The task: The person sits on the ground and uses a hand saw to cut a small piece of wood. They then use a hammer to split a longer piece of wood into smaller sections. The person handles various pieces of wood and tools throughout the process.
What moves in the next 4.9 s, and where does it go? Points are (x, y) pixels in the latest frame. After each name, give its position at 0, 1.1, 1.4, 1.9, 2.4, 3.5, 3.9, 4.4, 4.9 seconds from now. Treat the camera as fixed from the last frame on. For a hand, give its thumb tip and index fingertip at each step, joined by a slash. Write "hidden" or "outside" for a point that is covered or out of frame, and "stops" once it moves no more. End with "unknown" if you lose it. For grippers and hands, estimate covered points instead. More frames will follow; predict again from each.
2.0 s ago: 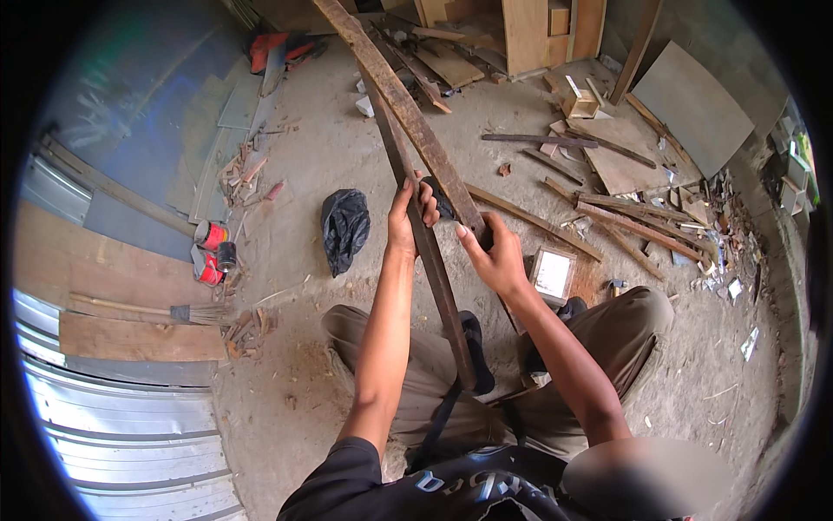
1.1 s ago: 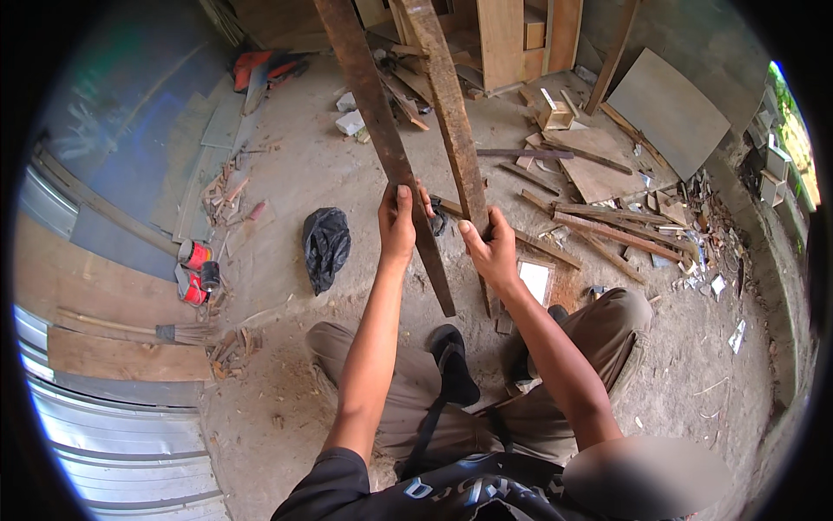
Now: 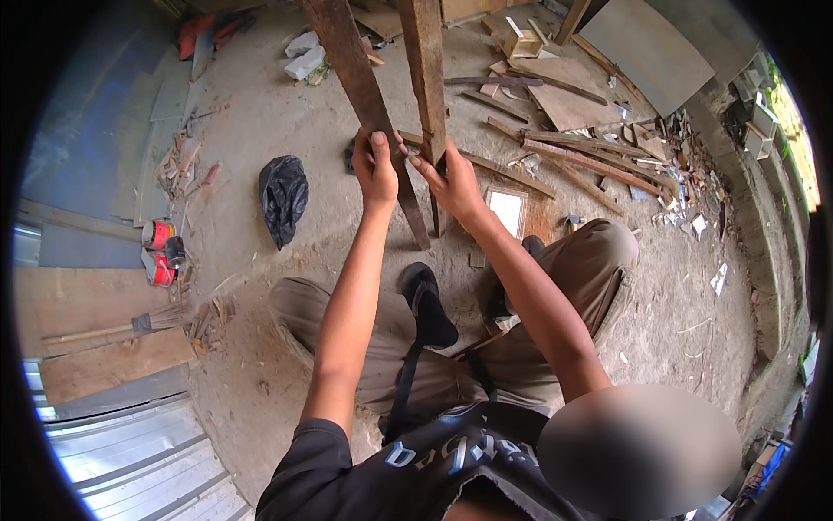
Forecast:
long dark brown wooden slat: (372, 115) (352, 120) (346, 122) (376, 151) (378, 160) (435, 133) (417, 136) stops
long light brown wooden slat: (429, 91) (366, 98) (361, 104) (384, 135) (391, 149) (445, 130) (436, 135) stops
left hand: (378, 133)/(390, 130) (429, 146)/(431, 129) (407, 100)/(405, 89) (322, 90)/(328, 92) (351, 85)/(350, 98) (392, 91)/(392, 101) (402, 92)/(401, 102) (420, 91)/(417, 100) (440, 105)/(433, 109)
right hand: (414, 162)/(428, 143) (430, 212)/(438, 156) (451, 210)/(476, 160) (475, 207)/(508, 154) (453, 222)/(473, 193) (433, 164)/(458, 167) (481, 176)/(487, 160) (487, 174)/(499, 175) (520, 152)/(531, 152)

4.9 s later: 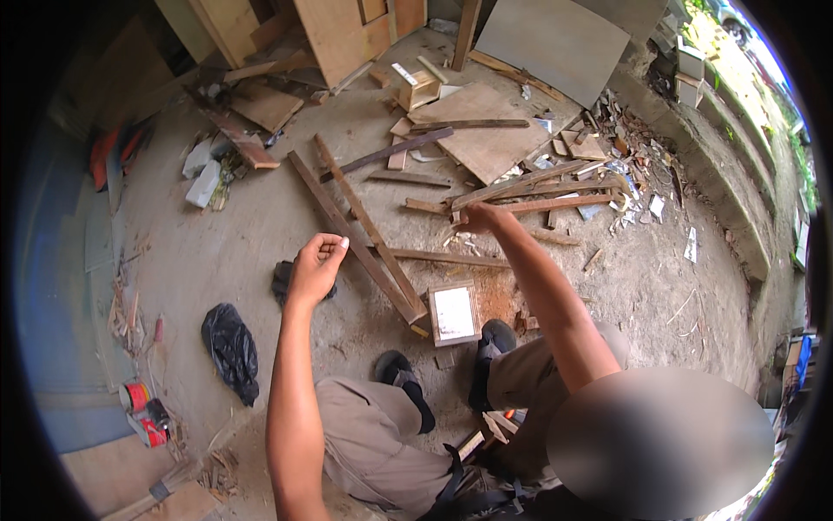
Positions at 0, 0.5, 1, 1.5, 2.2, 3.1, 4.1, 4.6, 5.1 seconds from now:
short wooden stick with nails: (471, 124) (471, 124) (467, 127) (480, 121) (503, 145) (455, 138) (463, 143) (448, 185) (376, 199)
left hand: (346, 241)/(341, 243) (407, 263)/(372, 243) unknown
right hand: (453, 232)/(465, 223) (474, 187)/(477, 178) (481, 132)/(479, 120) (497, 125)/(488, 136) (510, 163)/(519, 164) (459, 148)/(464, 144) (481, 170)/(487, 164) (485, 209)/(475, 224) (487, 256)/(479, 242)

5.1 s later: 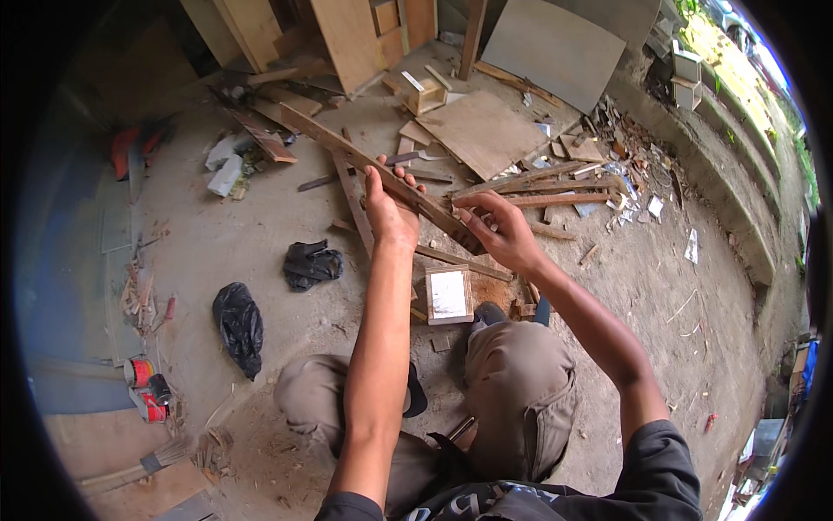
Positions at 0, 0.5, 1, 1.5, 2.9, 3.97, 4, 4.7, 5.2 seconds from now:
short wooden stick with nails: (371, 167) (332, 153) (324, 174) (374, 152) (269, 186) (380, 149) (384, 146) (387, 159) (465, 134)
claw hammer with wooden handle: (535, 293) (535, 293) (535, 293) (529, 287) (437, 231) (453, 176) (459, 170) (477, 183) (530, 187)
left hand: (365, 168)/(385, 159) (340, 169)/(377, 140) (314, 165)/(346, 165) (366, 151)/(389, 149) (254, 204)/(294, 206) (364, 161)/(409, 165) (368, 161)/(413, 165) (375, 181)/(418, 182) (419, 210)/(437, 241)
right hand: (463, 217)/(457, 207) (385, 226)/(405, 199) (528, 279)/(534, 280) (527, 285)/(533, 280) (363, 251)/(399, 263) (419, 157)/(429, 196) (424, 154)/(431, 193) (464, 151)/(466, 204) (525, 144)/(520, 199)

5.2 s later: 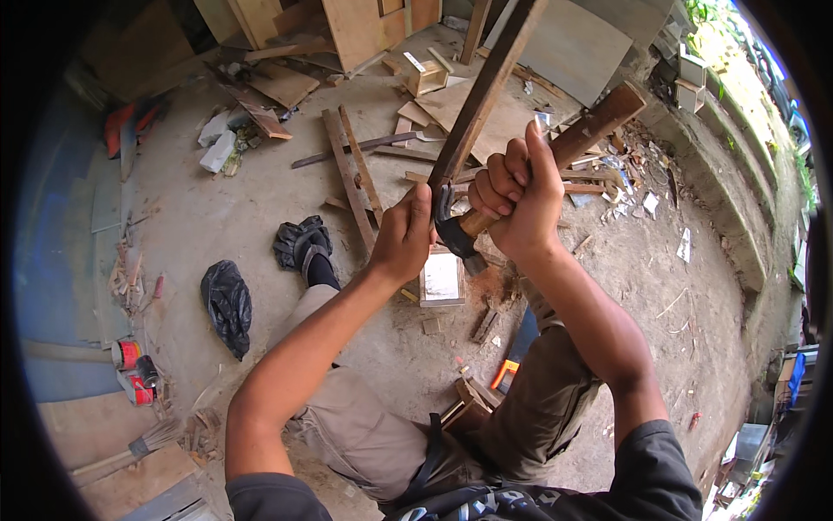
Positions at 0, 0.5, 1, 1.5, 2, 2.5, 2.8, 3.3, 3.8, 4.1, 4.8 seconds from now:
short wooden stick with nails: (474, 111) (504, 115) (470, 121) (488, 123) (471, 119) (480, 115) (456, 117) (467, 125) (488, 145) (489, 146) (495, 140)
claw hammer with wooden handle: (540, 167) (525, 160) (527, 165) (532, 168) (530, 165) (529, 171) (517, 171) (522, 176) stops
left hand: (423, 185)/(438, 218) (435, 175)/(431, 206) (443, 204)/(452, 232) (445, 199)/(443, 212) (439, 182)/(445, 200) (447, 192)/(450, 221) (434, 194)/(444, 216) (439, 204)/(446, 230) (460, 221)/(454, 239) (461, 220)/(448, 232) (452, 223)/(442, 231)
right hand: (537, 123)/(529, 178) (527, 112)/(525, 154) (536, 111)/(535, 149) (535, 111)/(545, 154) (535, 109)/(537, 160) (552, 109)/(548, 151) (525, 117)/(526, 156) (538, 117)/(535, 161) (559, 117)/(539, 150) (556, 112)/(535, 145) (554, 110)/(536, 148)

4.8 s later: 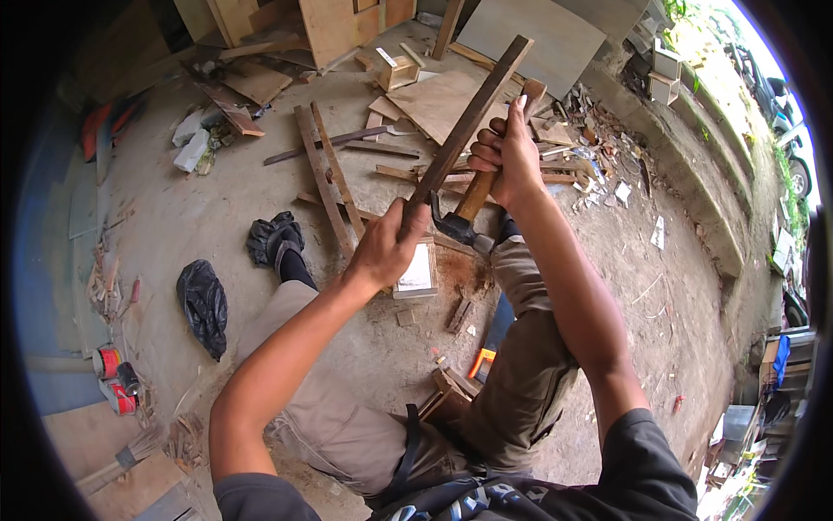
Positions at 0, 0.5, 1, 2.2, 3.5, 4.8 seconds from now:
short wooden stick with nails: (465, 128) (438, 113) (448, 113) (481, 138) (461, 175) (467, 146)
left hand: (423, 209)/(414, 219) (405, 179)/(413, 210) (413, 192)/(416, 224) (427, 206)/(416, 212) (445, 215)/(429, 236) (437, 252)/(401, 207)
right hand: (524, 98)/(506, 134) (517, 103)/(494, 148) (543, 103)/(518, 144) (546, 104)/(526, 143) (551, 100)/(516, 125) (590, 118)/(543, 136)

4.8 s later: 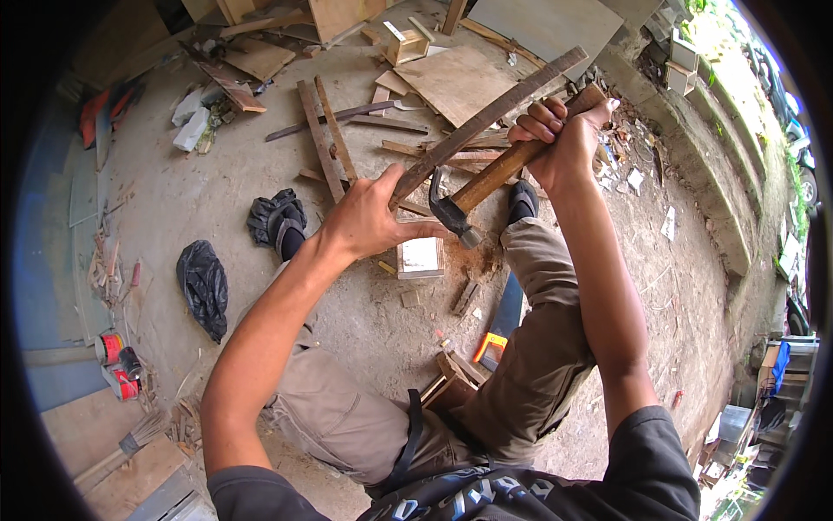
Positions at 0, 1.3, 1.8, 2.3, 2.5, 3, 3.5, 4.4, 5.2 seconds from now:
short wooden stick with nails: (479, 122) (475, 131) (483, 136) (473, 132) (472, 124) (476, 115) (448, 99) (493, 142) (444, 154)
claw hammer with wooden handle: (514, 159) (516, 152) (509, 162) (499, 158) (497, 163) (506, 158) (506, 153) (515, 169) (473, 174)
left hand: (445, 236)/(406, 186) (430, 208)/(417, 202) (410, 203)/(405, 187) (401, 198)/(397, 187) (418, 203)/(410, 188) (421, 197)/(418, 184) (415, 194)/(409, 187) (419, 205)/(409, 194) (394, 201)/(389, 186)
right hand: (612, 101)/(562, 115) (599, 84)/(558, 96) (582, 90)/(559, 109) (576, 82)/(552, 103) (572, 73)/(544, 99) (592, 80)/(559, 99) (595, 85)/(560, 101) (589, 91)/(561, 107) (500, 90)/(487, 127)

